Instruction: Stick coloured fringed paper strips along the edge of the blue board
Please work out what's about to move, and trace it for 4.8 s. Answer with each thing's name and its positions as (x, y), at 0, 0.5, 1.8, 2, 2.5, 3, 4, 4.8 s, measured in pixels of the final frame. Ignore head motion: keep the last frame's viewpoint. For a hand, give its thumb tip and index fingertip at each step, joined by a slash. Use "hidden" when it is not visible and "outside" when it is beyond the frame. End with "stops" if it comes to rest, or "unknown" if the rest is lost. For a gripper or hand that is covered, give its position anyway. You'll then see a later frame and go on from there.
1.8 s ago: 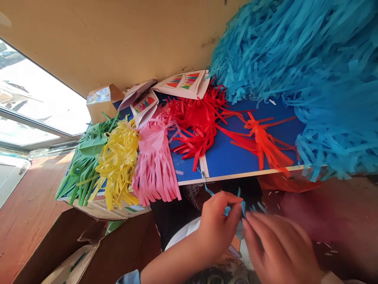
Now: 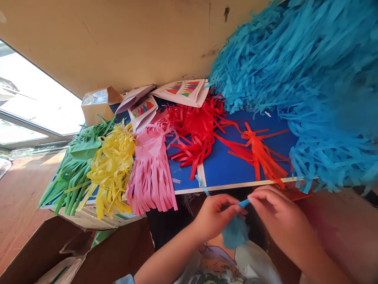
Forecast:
blue paper tassel: (236, 225) (235, 220) (219, 208) (218, 210) (216, 215) (216, 225) (219, 236) hidden
small white strip: (268, 114) (268, 114) (249, 109) (255, 109) (272, 110) (267, 112) hidden (225, 181)
left hand: (245, 207)/(245, 211) (243, 197)/(243, 201) (221, 184)/(226, 192) (220, 184)/(223, 191) (219, 189)/(217, 192) (213, 191)/(211, 198) (225, 208)/(219, 205) (222, 186)/(227, 190)
right hand: (253, 197)/(251, 204) (244, 186)/(244, 194) (246, 110)/(247, 109) (248, 110)/(250, 110) (270, 112)/(269, 114) (264, 113)/(264, 115) (232, 206)/(232, 204) (230, 186)/(227, 184)

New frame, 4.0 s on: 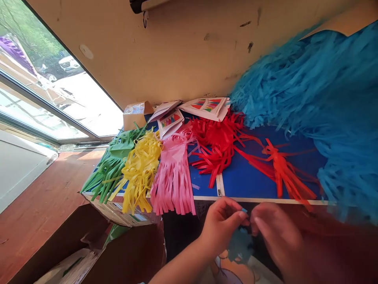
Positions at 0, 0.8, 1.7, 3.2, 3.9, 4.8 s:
blue paper tassel: (240, 241) hidden (224, 207) (267, 184) (279, 165) (313, 142)
orange paper tassel: (282, 167) (282, 167) (282, 167) (282, 167) (270, 152) (293, 136)
small white strip: hidden (246, 187) (231, 181) hidden hidden hidden
left hand: (248, 212)/(240, 212) (243, 195)/(248, 199) (228, 187)/(230, 188) (226, 189)/(226, 182) (218, 189)/(218, 186) (217, 176)/(210, 162)
right hand: (254, 214)/(253, 213) (251, 195)/(248, 194) (231, 184)/(232, 181) (315, 151)/(313, 151) (269, 144)/(264, 145) (279, 156)/(272, 152)

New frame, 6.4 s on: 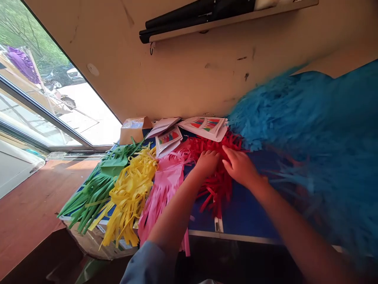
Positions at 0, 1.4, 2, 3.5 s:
red fringed paper sheet: (219, 175) (211, 174) (211, 172) (212, 168)
left hand: (219, 161)/(220, 158) (206, 159)/(200, 157) (209, 167)/(199, 156) (205, 144)/(211, 148)
right hand: (226, 160)/(224, 149) (211, 154)/(210, 155) (211, 161)/(207, 158) (219, 144)/(216, 144)

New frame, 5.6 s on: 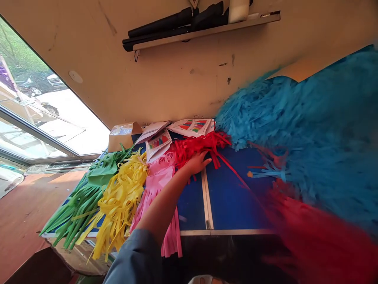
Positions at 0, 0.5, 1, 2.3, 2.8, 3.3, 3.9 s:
red fringed paper sheet: hidden hidden (271, 226) (222, 207) (217, 199) stops
pile of red fringed paper: (200, 147) (195, 143) (193, 151) stops
left hand: (210, 159)/(208, 151) (198, 152)/(198, 156) (253, 220)/(252, 210) (205, 186)/(205, 188) (199, 183)/(198, 183) (200, 184)/(199, 185) (229, 232)/(235, 224)

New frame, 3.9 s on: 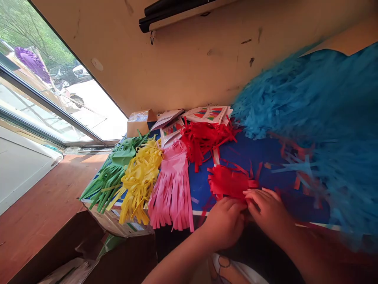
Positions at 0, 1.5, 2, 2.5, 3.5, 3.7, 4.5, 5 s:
red fringed paper sheet: (233, 185) (231, 171) (237, 170) (249, 194) (241, 199) (241, 198) (244, 194) (240, 196)
left hand: (241, 215)/(247, 209) (224, 174)/(225, 174) (219, 178)/(221, 178) (237, 202)/(239, 191) (231, 213)/(234, 199) (232, 217)/(230, 209) (234, 203)/(228, 196) (230, 204)/(230, 198)
right hand: (250, 199)/(244, 198) (217, 204)/(212, 200) (241, 173)/(242, 163) (272, 221)/(276, 199) (261, 215)/(246, 207) (259, 217)/(252, 214) (259, 195)/(261, 200) (246, 199)/(246, 186)

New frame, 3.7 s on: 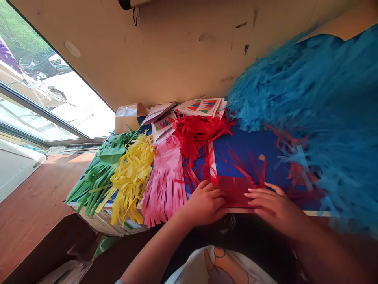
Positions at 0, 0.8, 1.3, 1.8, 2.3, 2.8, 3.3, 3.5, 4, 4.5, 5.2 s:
red fringed paper sheet: (236, 192) (239, 187) (235, 190) (235, 187) (235, 184) (237, 189) (240, 184) (240, 184) (237, 188) (242, 189) (238, 187)
left hand: (228, 211)/(225, 203) (229, 198)/(224, 190) (226, 199)/(225, 192) (226, 188)/(223, 188) (219, 179)/(216, 181) (242, 171)/(233, 169) (256, 161)/(240, 168) (258, 161)/(242, 164) (254, 170)/(241, 174) (230, 189)/(229, 187) (222, 183)/(221, 183)
right hand: (255, 209)/(247, 207) (254, 188)/(256, 192) (242, 192)/(241, 180) (244, 185)/(244, 186) (244, 175)/(248, 181) (246, 175)/(251, 180) (248, 174)/(253, 179) (248, 174)/(255, 179) (248, 176)/(250, 178) (246, 178)/(249, 180) (248, 177)/(251, 182)

